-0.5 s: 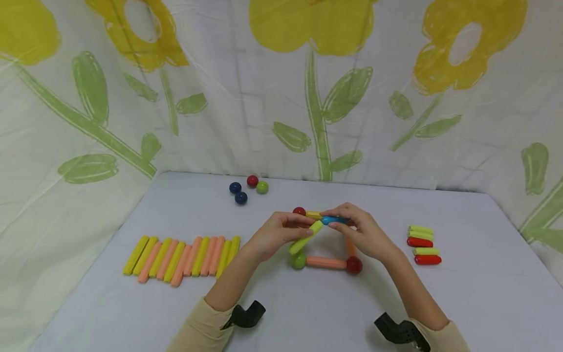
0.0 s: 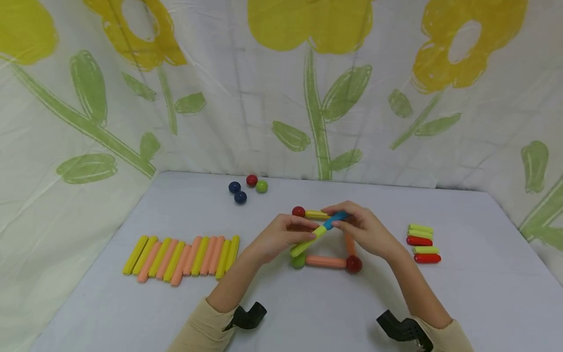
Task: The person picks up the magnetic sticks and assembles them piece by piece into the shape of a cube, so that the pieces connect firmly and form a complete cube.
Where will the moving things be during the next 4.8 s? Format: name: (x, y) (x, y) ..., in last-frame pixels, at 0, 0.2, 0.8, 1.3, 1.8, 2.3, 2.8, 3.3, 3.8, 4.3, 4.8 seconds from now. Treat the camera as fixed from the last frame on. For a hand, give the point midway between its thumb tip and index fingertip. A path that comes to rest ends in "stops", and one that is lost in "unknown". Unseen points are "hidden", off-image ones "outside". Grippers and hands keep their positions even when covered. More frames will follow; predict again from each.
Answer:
long yellow magnetic stick: (232, 253) (232, 253) (232, 253) (232, 253) (232, 253) (232, 253) (232, 253) (232, 253) (232, 253) (232, 253) (241, 263)
left hand: (313, 232) (315, 233) (315, 231) (309, 230) (293, 225) (293, 226) (294, 226) (292, 226) (280, 216) (236, 229) (249, 249)
right hand: (325, 219) (328, 212) (337, 206) (339, 214) stops

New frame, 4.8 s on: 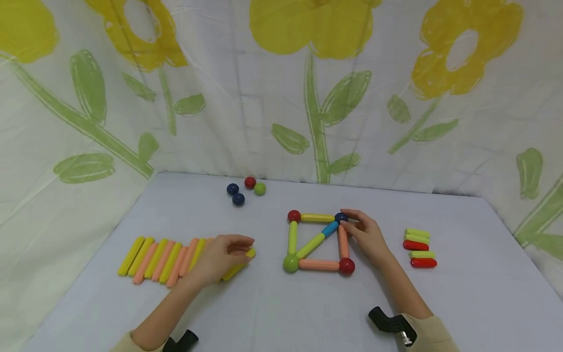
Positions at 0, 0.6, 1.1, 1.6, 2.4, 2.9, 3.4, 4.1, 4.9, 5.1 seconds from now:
long yellow magnetic stick: (239, 265) (247, 268) (275, 231) (293, 204) stops
dark blue magnetic ball: (238, 199) (238, 199) (238, 199) (238, 199) (238, 199) (240, 199) (241, 199) (262, 180) (299, 182) (299, 182)
left hand: (247, 251) (256, 265) (275, 217) (290, 194) (293, 189) (245, 183) (239, 196) (262, 178) (295, 181) (295, 181)

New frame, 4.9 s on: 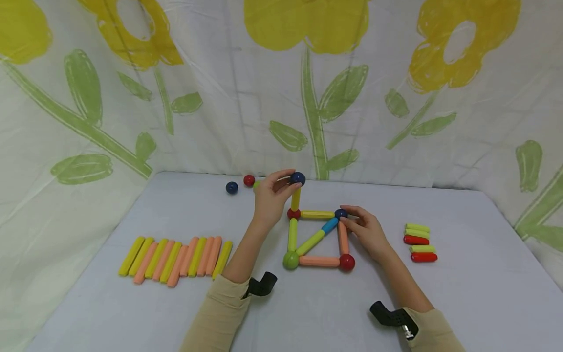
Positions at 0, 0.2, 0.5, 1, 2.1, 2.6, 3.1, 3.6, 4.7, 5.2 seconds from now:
long yellow magnetic stick: (223, 259) (223, 259) (223, 259) (223, 259) (226, 266) (234, 266) (245, 258) (282, 231) (343, 200) (344, 199)
left hand: (294, 179) (293, 178) (280, 177) (242, 202) (233, 257) (240, 265) (249, 255) (284, 221) (341, 193) (344, 191)
right hand: (338, 213) (338, 213) (338, 214) (338, 214) (343, 250) (342, 260) stops

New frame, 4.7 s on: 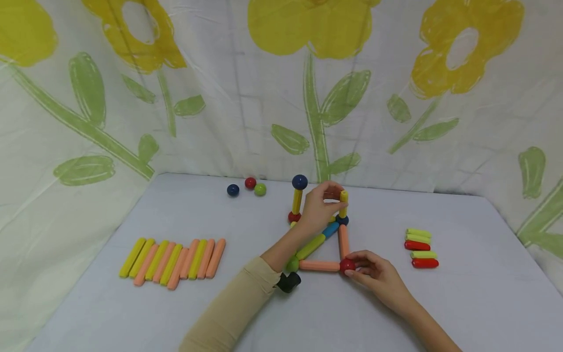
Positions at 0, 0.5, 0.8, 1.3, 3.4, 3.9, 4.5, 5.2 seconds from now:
green magnetic ball: (260, 190) (260, 190) (260, 190) (260, 190) (268, 182) (295, 156) (344, 179) (350, 185)
left hand: (342, 197) (346, 195) (348, 195) (342, 181) (269, 180) (298, 156) (344, 178) (348, 184)

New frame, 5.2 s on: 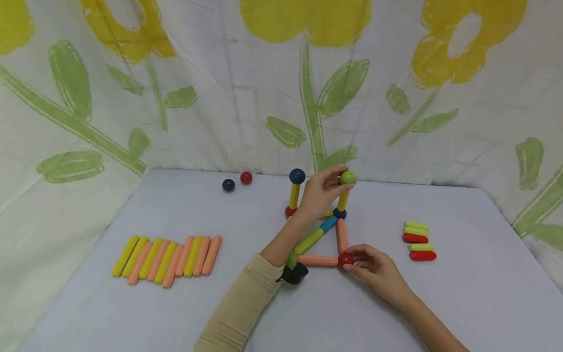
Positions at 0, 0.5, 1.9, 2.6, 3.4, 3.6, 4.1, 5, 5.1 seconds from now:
long pink magnetic stick: (212, 254) (212, 254) (212, 254) (228, 262) (273, 215) (289, 195) (314, 160) (323, 175) (323, 176)
left hand: (346, 178) (349, 180) (219, 235) (234, 259) (276, 207) (291, 187) (315, 158) (324, 176) (323, 178)

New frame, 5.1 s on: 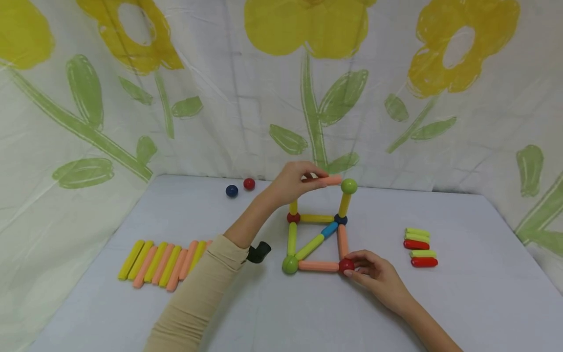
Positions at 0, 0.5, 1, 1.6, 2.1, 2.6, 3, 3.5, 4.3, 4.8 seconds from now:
long pink magnetic stick: (204, 255) (204, 255) (204, 255) (204, 255) (207, 262) (220, 273) (223, 272) (245, 257) (309, 237) (317, 240)
short red magnetic stick: (424, 262) (424, 262) (424, 262) (424, 262) (424, 262) (425, 262) (424, 262) (406, 247) (346, 230) (344, 226)
left hand: (324, 183) (326, 187) (291, 177) (215, 227) (214, 252) (230, 271) (232, 270) (251, 253) (313, 237) (320, 238)

